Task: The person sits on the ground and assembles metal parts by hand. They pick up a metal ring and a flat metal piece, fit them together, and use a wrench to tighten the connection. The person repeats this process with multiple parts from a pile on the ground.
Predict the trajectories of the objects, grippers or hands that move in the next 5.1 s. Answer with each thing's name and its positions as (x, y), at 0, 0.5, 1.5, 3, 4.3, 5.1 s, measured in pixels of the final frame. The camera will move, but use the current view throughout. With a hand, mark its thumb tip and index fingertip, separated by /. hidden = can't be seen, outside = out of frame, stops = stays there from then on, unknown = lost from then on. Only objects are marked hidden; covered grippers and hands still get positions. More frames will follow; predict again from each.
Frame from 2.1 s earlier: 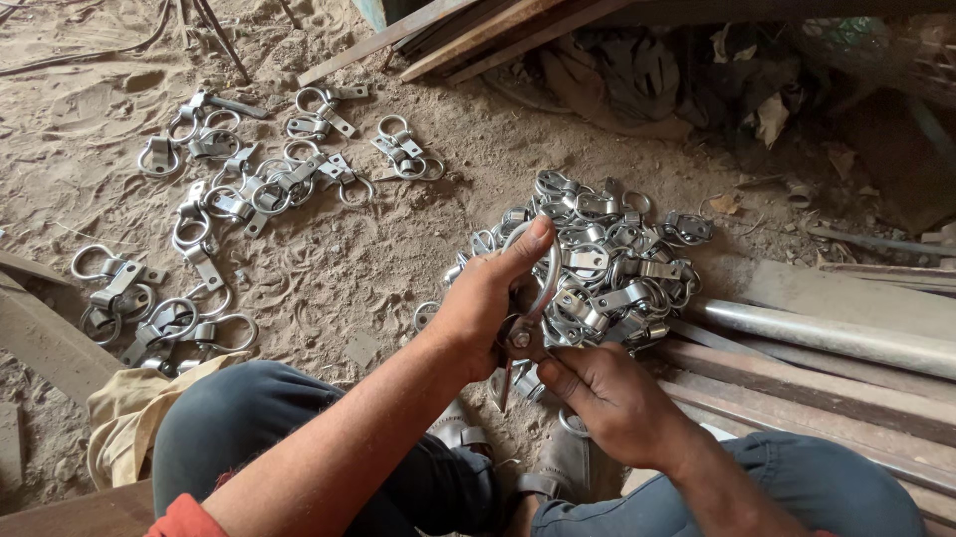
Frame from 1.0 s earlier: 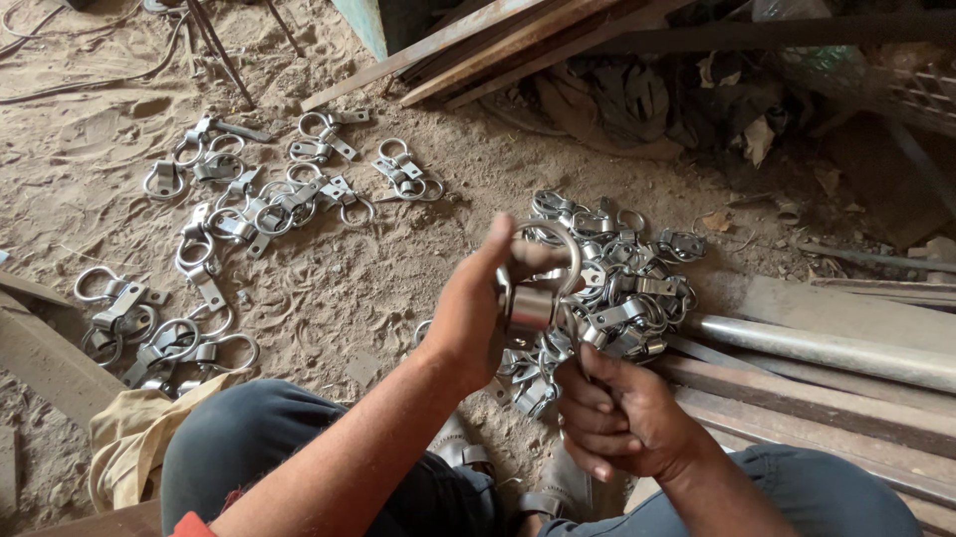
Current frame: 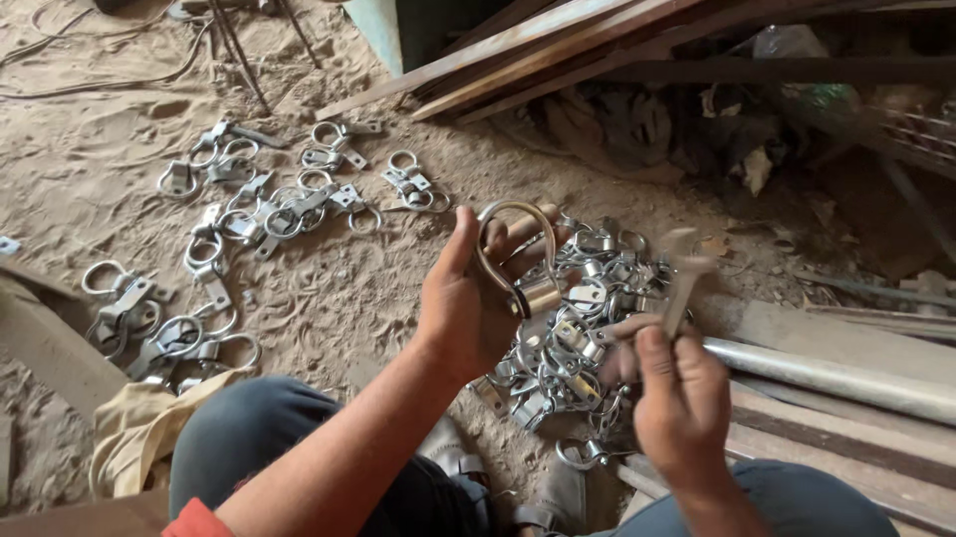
steel open-ended wrench: (677, 303) (563, 333) (595, 349) (638, 326) (601, 300) (568, 354)
metal ring with hinged flat bracket: (526, 276) (509, 302) (492, 285) (497, 295) (487, 282) (509, 300)
left hand: (457, 210)/(532, 215) (429, 210)/(504, 226) (417, 235)/(483, 233) (425, 209)/(508, 216) (409, 236)/(472, 236) (446, 252)/(503, 254)
right hand: (630, 342)/(606, 345) (573, 352)/(523, 365) (585, 359)/(566, 370) (625, 364)/(603, 378) (615, 354)/(596, 397) (572, 378)/(567, 392)

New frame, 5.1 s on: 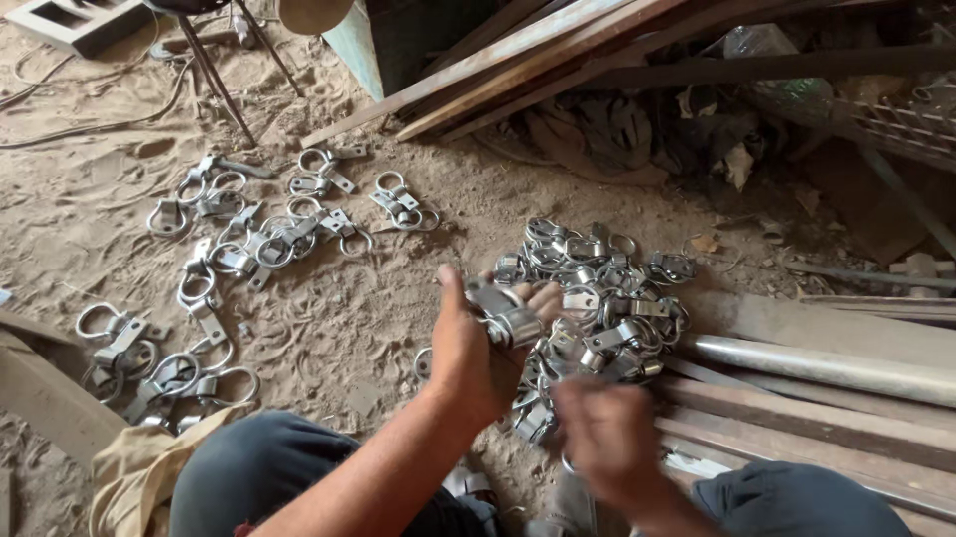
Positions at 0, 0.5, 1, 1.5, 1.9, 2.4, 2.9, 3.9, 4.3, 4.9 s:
steel open-ended wrench: (565, 365) (725, 320) (777, 472) (604, 334) (657, 313) (566, 358) (683, 320) (591, 353) (562, 368) (558, 361)
left hand: (439, 268)/(497, 267) (512, 293)/(555, 249) (440, 238)/(510, 229) (439, 240)/(523, 242) (416, 238)/(505, 244) (422, 263)/(479, 256) (493, 262)/(541, 245) (428, 234)/(518, 240) (439, 232)/(528, 244) (489, 247)/(523, 248)
right hand: (569, 389)/(565, 403) (670, 348)/(636, 378) (659, 436)/(623, 445) (580, 361)/(549, 383) (639, 353)/(620, 401) (561, 385)/(557, 424) (657, 352)/(620, 386) (587, 366)/(566, 350) (558, 379)/(548, 358) (557, 376)/(546, 354)

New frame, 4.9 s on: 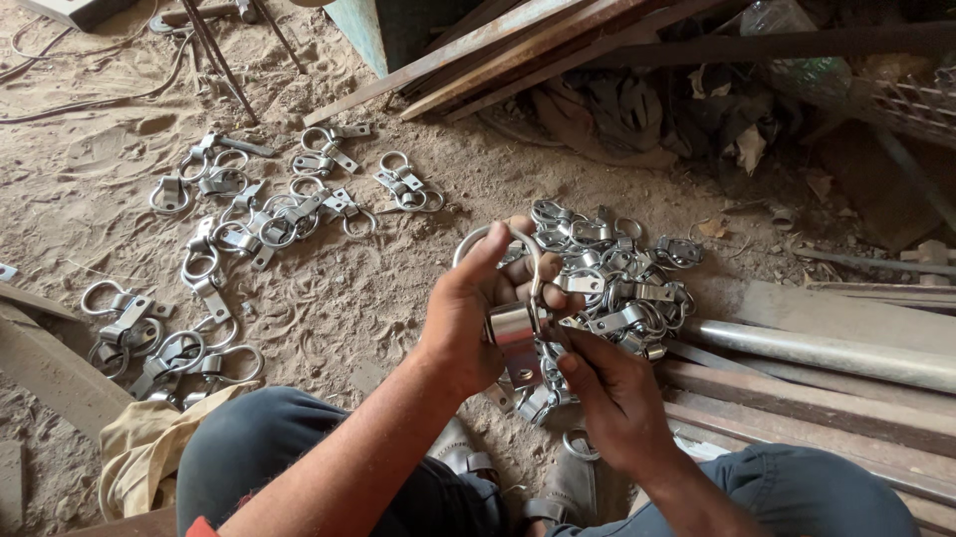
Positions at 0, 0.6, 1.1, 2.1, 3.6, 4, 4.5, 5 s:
steel open-ended wrench: (562, 340) (561, 332) (556, 339) (561, 337) (615, 317) (693, 340) (608, 334) (546, 329)
metal ring with hinged flat bracket: (508, 303) (505, 301) (506, 303) (509, 302) (505, 296) (504, 272) (495, 276) (494, 286)
left hand: (493, 223)/(527, 225) (519, 257)/(519, 222) (513, 238)/(527, 219) (448, 209)/(530, 217) (451, 206)/(525, 216) (440, 201)/(527, 217) (426, 232)/(492, 233) (423, 252)/(511, 253)
right hand: (561, 355)/(550, 334) (564, 352)/(546, 333) (562, 355)/(545, 344) (563, 354)/(551, 344) (597, 335)/(567, 338) (718, 326)/(670, 366) (714, 349)/(682, 358) (556, 356)/(549, 362)

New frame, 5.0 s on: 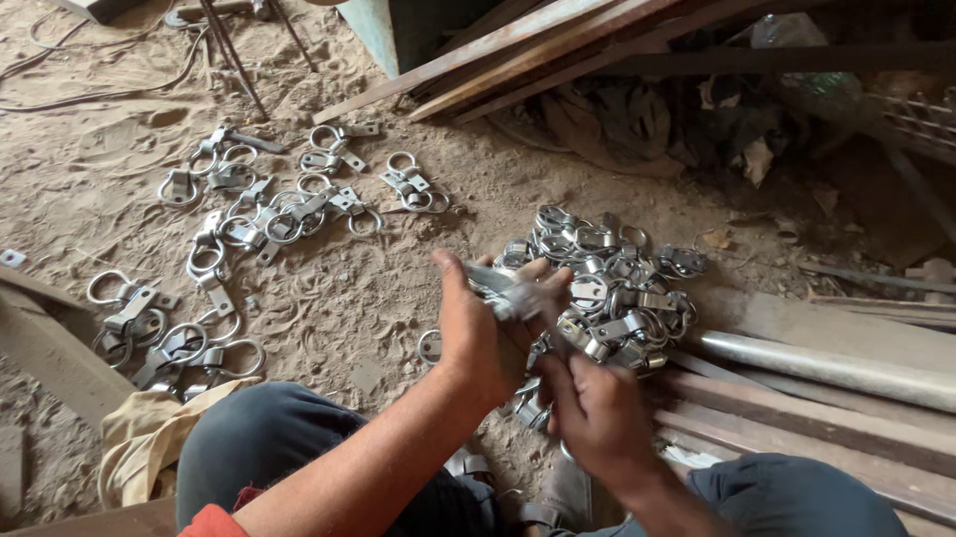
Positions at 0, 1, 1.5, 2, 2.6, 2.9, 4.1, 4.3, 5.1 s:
steel open-ended wrench: (550, 336) (693, 307) (570, 355) (616, 321) (934, 278) (923, 282) (722, 284) (694, 269) (673, 270)
metal ring with hinged flat bracket: (500, 291) (532, 303) (503, 288) (504, 285) (540, 316) (540, 330) hidden hidden hidden
left hand: (431, 254)/(518, 259) (498, 248)/(555, 232) (439, 215)/(521, 212) (434, 217)/(523, 224) (558, 311)/(541, 299) (537, 317)/(547, 350) (287, 230)/(280, 216) (294, 238)/(287, 221) (299, 242)/(289, 227)
right hand: (559, 362)/(552, 368) (653, 337)/(619, 347) (600, 372)/(592, 376) (632, 367)/(619, 370) (907, 301)/(872, 350) (898, 291)/(866, 326) (712, 287)/(698, 313) (692, 285)/(679, 312) (671, 290)/(657, 319)

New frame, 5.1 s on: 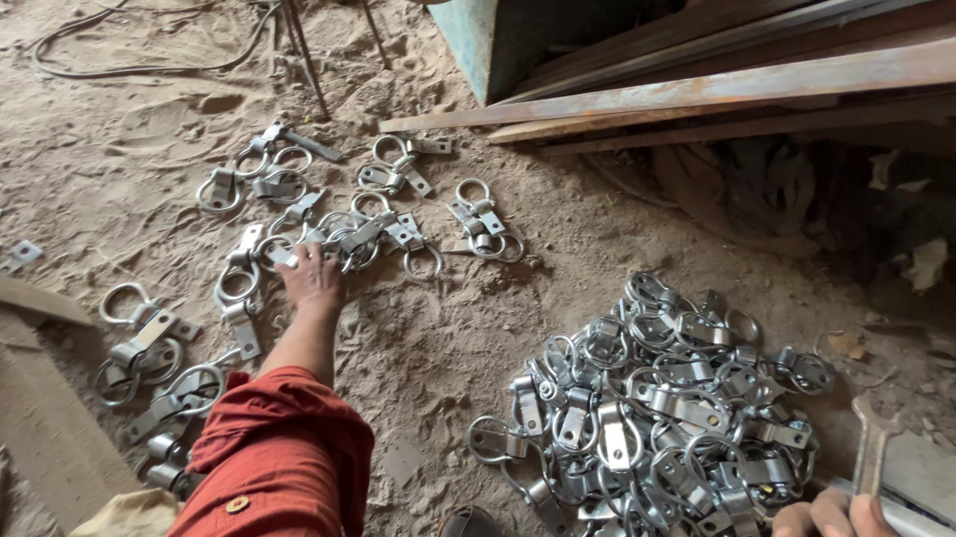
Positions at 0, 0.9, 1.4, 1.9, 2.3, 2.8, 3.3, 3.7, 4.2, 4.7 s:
steel open-ended wrench: (869, 462) outside outside outside outside outside outside outside outside outside
metal ring with hinged flat bracket: hidden (376, 205) (826, 384) outside outside outside outside outside outside outside
left hand: (342, 280)/(334, 259) (402, 194)/(395, 208) (814, 295)/(817, 275) outside outside outside/(700, 535) (685, 522)/outside outside outside outside
right hand: (861, 489)/(837, 531) outside outside outside outside outside outside outside outside outside

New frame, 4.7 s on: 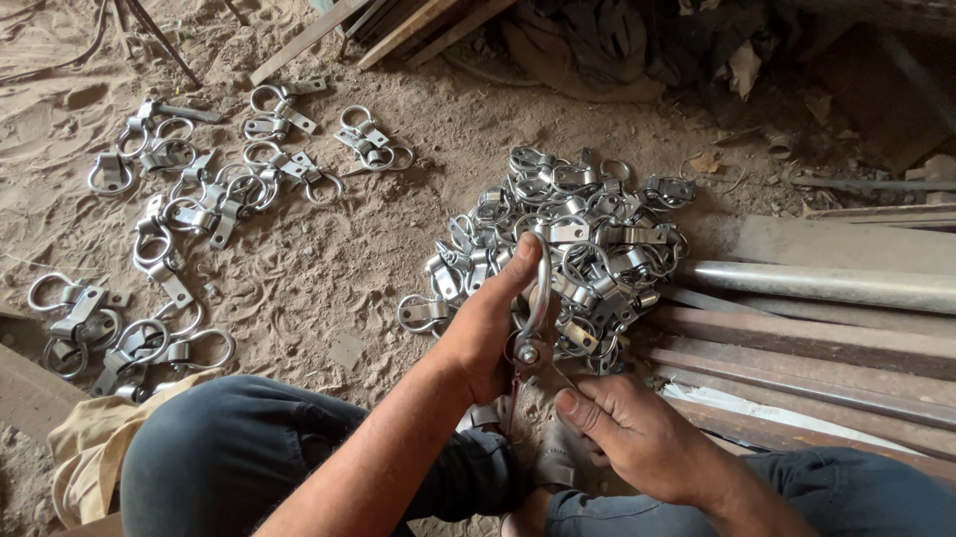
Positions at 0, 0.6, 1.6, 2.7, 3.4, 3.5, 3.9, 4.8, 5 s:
steel open-ended wrench: (557, 383) (570, 388) (545, 382) (619, 308) (641, 310) (611, 306) (596, 319) (604, 330) (608, 329)
metal ring with hinged flat bracket: (532, 325) (543, 332) (521, 312) (516, 294) (526, 285) (533, 287) (501, 292) (540, 307) (548, 313)
left hand: (523, 245)/(548, 301) (555, 272)/(555, 329) (513, 256)/(527, 300) (456, 240)/(526, 244) (436, 228)/(521, 206) (425, 225)/(518, 195) (468, 218)/(487, 185) (586, 292)/(568, 230) (593, 308)/(586, 253)
right hand: (563, 398)/(593, 443) (571, 399)/(587, 418) (556, 389)/(561, 433) (622, 335)/(599, 320) (616, 338)/(600, 332) (603, 340)/(584, 340) (596, 356)/(570, 349) (575, 372)/(575, 367) (581, 373)/(581, 368)

